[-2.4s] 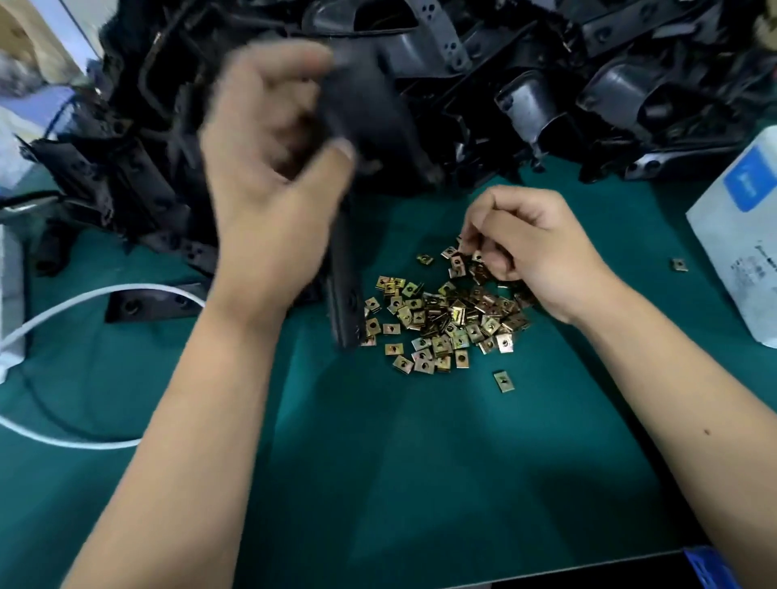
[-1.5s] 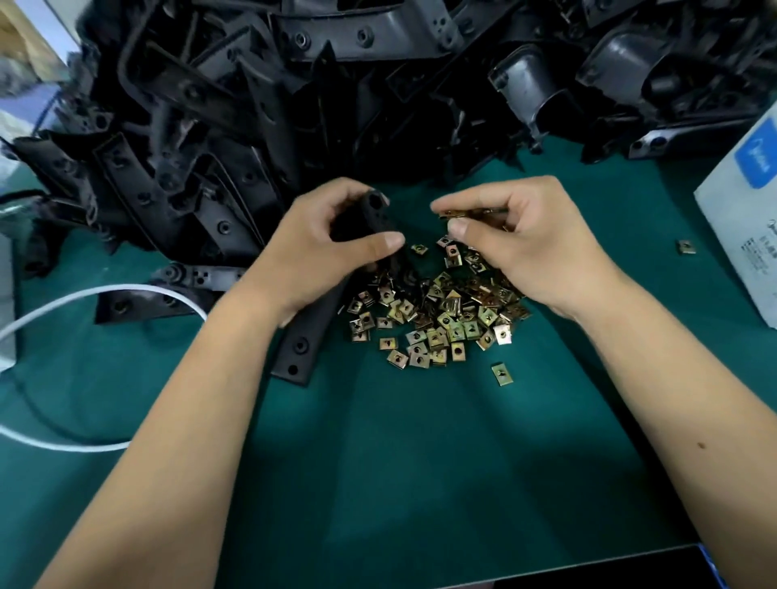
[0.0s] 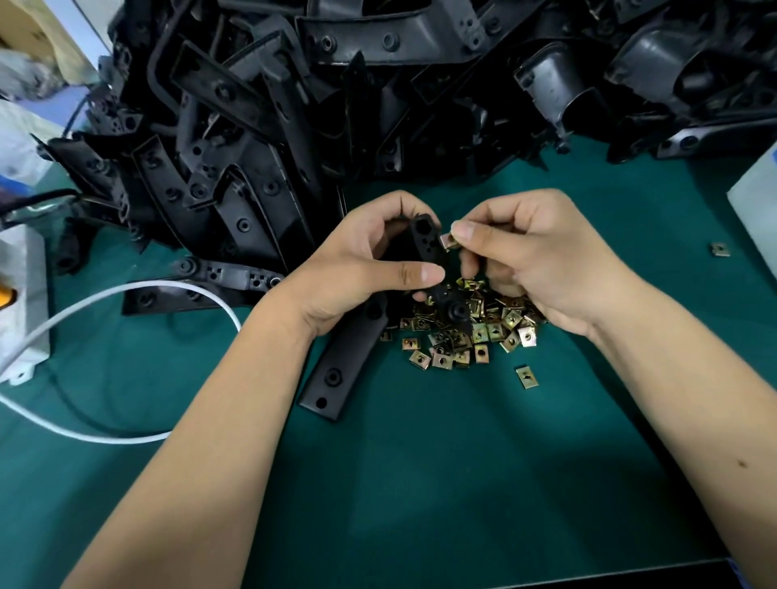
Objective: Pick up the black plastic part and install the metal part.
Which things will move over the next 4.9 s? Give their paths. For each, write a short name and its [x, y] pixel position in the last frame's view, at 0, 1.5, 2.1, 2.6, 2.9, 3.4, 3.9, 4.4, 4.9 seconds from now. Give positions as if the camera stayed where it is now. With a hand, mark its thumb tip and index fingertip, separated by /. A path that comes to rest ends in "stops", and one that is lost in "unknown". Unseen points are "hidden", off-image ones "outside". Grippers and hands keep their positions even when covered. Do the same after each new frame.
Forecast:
black plastic bracket: [379, 304] [389, 309] [347, 257] [350, 256] [365, 271] [370, 275] [356, 266] [365, 279] [376, 283]
brass clip nut: [449, 240] [434, 247] [363, 177] [376, 178] [381, 192] [386, 200] [369, 191] [389, 203] [400, 206]
brass clip nut: hidden hidden hidden hidden hidden hidden hidden [454, 219] [444, 231]
left hand: [441, 275]/[436, 234] [445, 274]/[438, 236] [373, 199]/[363, 182] [381, 189]/[396, 191] [408, 243]/[397, 206] [414, 253]/[405, 217] [414, 233]/[404, 210] [427, 265]/[398, 217] [442, 257]/[416, 216]
right hand: [463, 229]/[457, 248] [437, 236]/[447, 260] [420, 268]/[416, 260] [408, 279]/[402, 277] [444, 233]/[442, 232] [468, 216]/[446, 222] [429, 261]/[432, 257] [457, 218]/[458, 221] [446, 221]/[446, 225]

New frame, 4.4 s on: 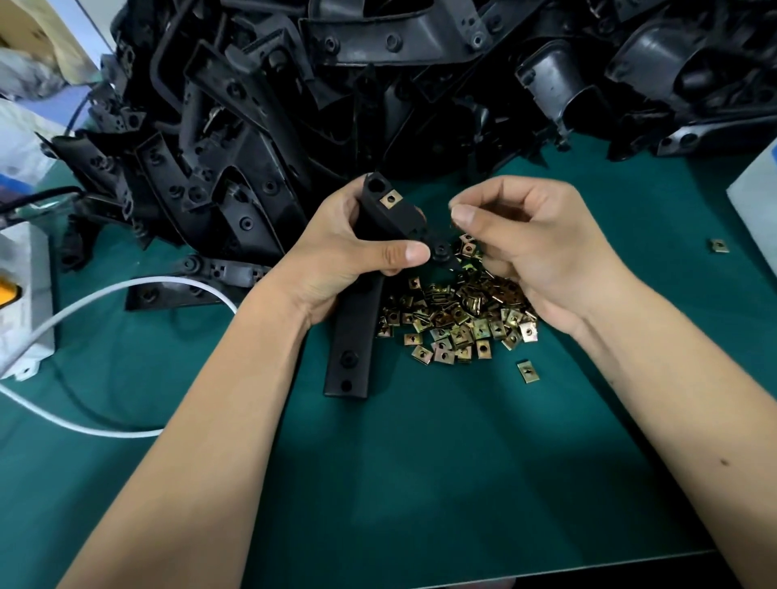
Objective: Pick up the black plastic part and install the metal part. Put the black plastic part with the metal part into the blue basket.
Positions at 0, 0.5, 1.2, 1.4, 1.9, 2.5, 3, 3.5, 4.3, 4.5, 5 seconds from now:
black plastic bracket: [368, 274] [378, 278] [381, 281] [379, 281] [392, 278] [392, 282] [388, 291] [385, 291] [396, 278] [392, 280] [591, 297]
brass clip nut: [391, 199] [402, 202] [404, 203] [404, 201] [407, 194] [404, 196] [416, 211] [416, 211] [407, 200] [406, 200] [634, 176]
brass clip nut: [455, 215] [445, 227] [443, 226] [444, 226] [446, 220] [441, 220] [446, 248] [445, 246] [438, 239] [491, 234] [681, 215]
left hand: [429, 261]/[400, 214] [443, 253]/[418, 212] [441, 254]/[417, 216] [440, 255]/[415, 215] [450, 249]/[411, 218] [450, 243]/[412, 213] [444, 273]/[432, 227] [438, 271]/[425, 222] [420, 211]/[421, 207] [419, 211]/[416, 208] [673, 193]/[641, 198]
right hand: [459, 215]/[459, 217] [447, 217]/[447, 221] [453, 219]/[443, 224] [451, 226]/[444, 225] [468, 208]/[455, 220] [455, 214]/[444, 225] [455, 236]/[448, 260] [449, 233]/[464, 262] [446, 218]/[443, 237] [433, 236]/[437, 232] [668, 236]/[657, 238]

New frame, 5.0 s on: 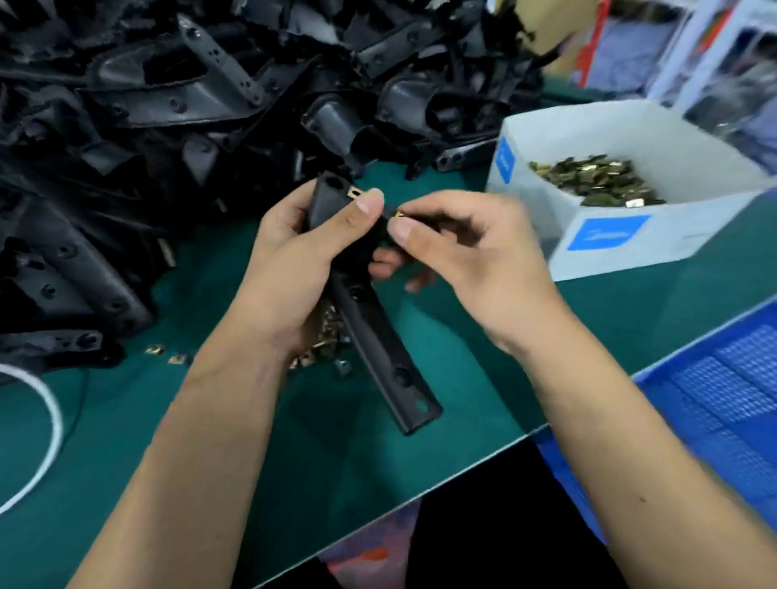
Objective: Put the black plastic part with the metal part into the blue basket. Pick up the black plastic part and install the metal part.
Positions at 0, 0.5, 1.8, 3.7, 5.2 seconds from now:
black plastic bracket: [358, 289] outside hidden hidden hidden
black plastic bracket: hidden hidden hidden [148, 159] [166, 237]
left hand: [379, 202]/[373, 208] outside/[754, 366] [409, 175]/[413, 171] [84, 206]/[73, 182] [232, 223]/[212, 200]
right hand: [397, 233]/[391, 235] outside [421, 208]/[413, 215] [228, 273]/[213, 269] [254, 226]/[253, 218]

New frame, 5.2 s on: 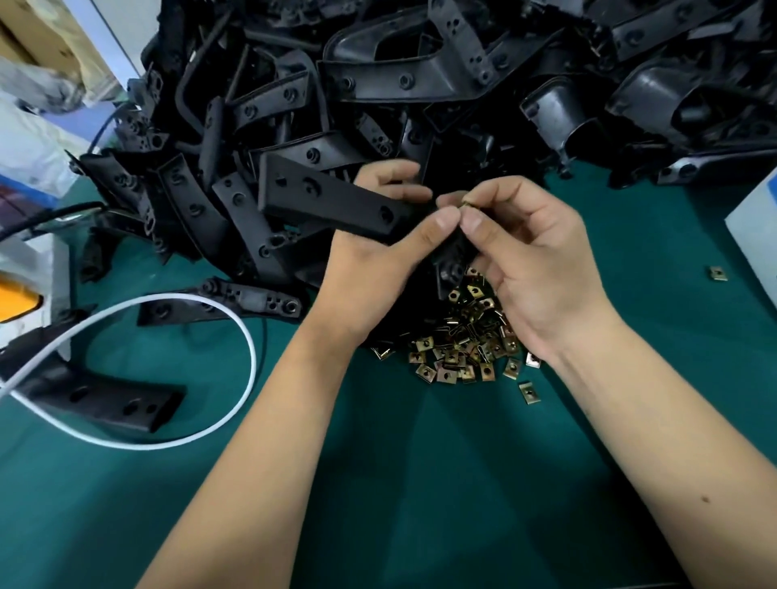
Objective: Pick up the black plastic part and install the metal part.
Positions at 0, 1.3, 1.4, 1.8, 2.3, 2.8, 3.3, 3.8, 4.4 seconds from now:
black plastic bracket: [370, 216] [368, 208] [367, 208] [370, 209] [376, 209] [380, 211] [361, 204] [351, 197] [360, 196]
brass clip nut: [463, 208] [467, 209] [469, 206] [472, 203] [470, 204] [465, 212] [439, 192] [425, 158] [432, 161]
brass clip nut: hidden hidden hidden hidden hidden hidden hidden [454, 304] [453, 227]
left hand: [441, 214]/[419, 185] [420, 225]/[406, 174] [420, 225]/[407, 173] [425, 231]/[412, 177] [437, 239]/[426, 200] [436, 250]/[438, 251] [420, 222]/[412, 231] [410, 211]/[417, 203] [422, 217]/[411, 212]
right hand: [462, 221]/[466, 213] [467, 226]/[464, 208] [471, 222]/[464, 201] [474, 222]/[461, 204] [468, 217]/[455, 209] [464, 223]/[469, 233] [449, 278]/[456, 278] [451, 304]/[455, 300] [460, 231]/[445, 218]

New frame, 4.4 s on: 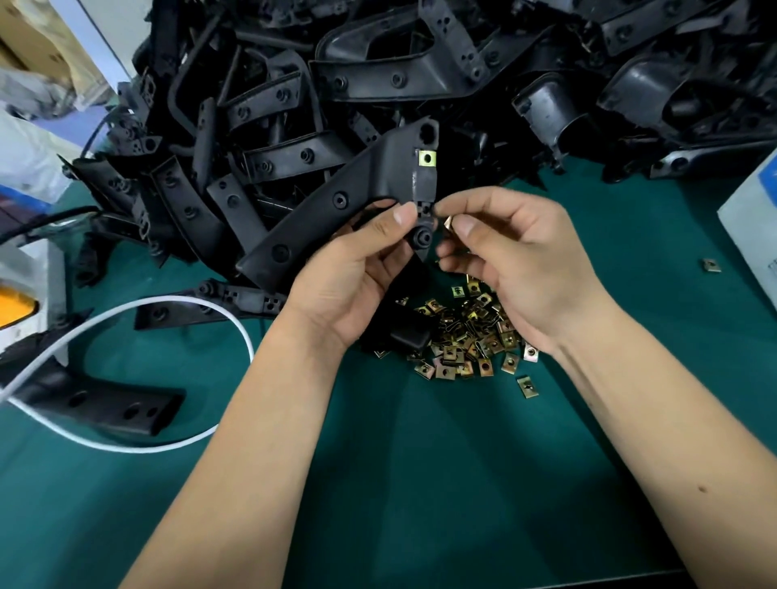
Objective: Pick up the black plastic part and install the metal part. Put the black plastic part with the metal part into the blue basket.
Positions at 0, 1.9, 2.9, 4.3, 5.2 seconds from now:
black plastic bracket: [354, 194] outside hidden hidden hidden
black plastic bracket: hidden hidden hidden [267, 198] [393, 190]
left hand: [417, 214]/[406, 210] outside outside [267, 162]/[313, 182] [320, 164]/[372, 189]
right hand: [455, 228]/[440, 214] outside outside [431, 299]/[424, 294] [482, 182]/[492, 215]

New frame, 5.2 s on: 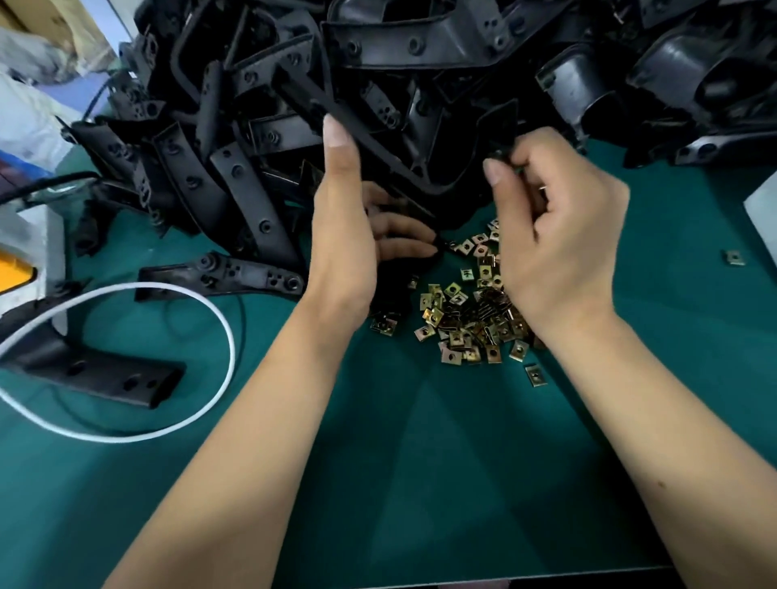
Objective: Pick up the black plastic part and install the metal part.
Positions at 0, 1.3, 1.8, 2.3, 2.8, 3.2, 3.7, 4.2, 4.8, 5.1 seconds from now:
black plastic bracket: [407, 164] [406, 134] [309, 165] [327, 169] [343, 173] [350, 171] [353, 171] [356, 172] [366, 174] [369, 174]
brass clip nut: hidden hidden hidden [422, 254] [436, 217] [454, 207] [434, 205] [433, 198] [444, 198] [448, 194]
left hand: [330, 131]/[383, 164] [424, 219]/[469, 164] [361, 167]/[371, 159] [386, 176]/[410, 163] [400, 185]/[408, 195] [404, 182]/[418, 188] [406, 185]/[417, 186] [408, 184]/[412, 188] [419, 189]/[424, 186] [421, 187]/[424, 185]
right hand: [502, 157]/[510, 194] [463, 188]/[439, 158] [466, 260]/[440, 244] [428, 254]/[420, 248] [445, 214]/[441, 204] [449, 223]/[437, 193] [444, 216]/[438, 197] [443, 207]/[438, 198] [452, 204]/[445, 208] [452, 200]/[446, 204]

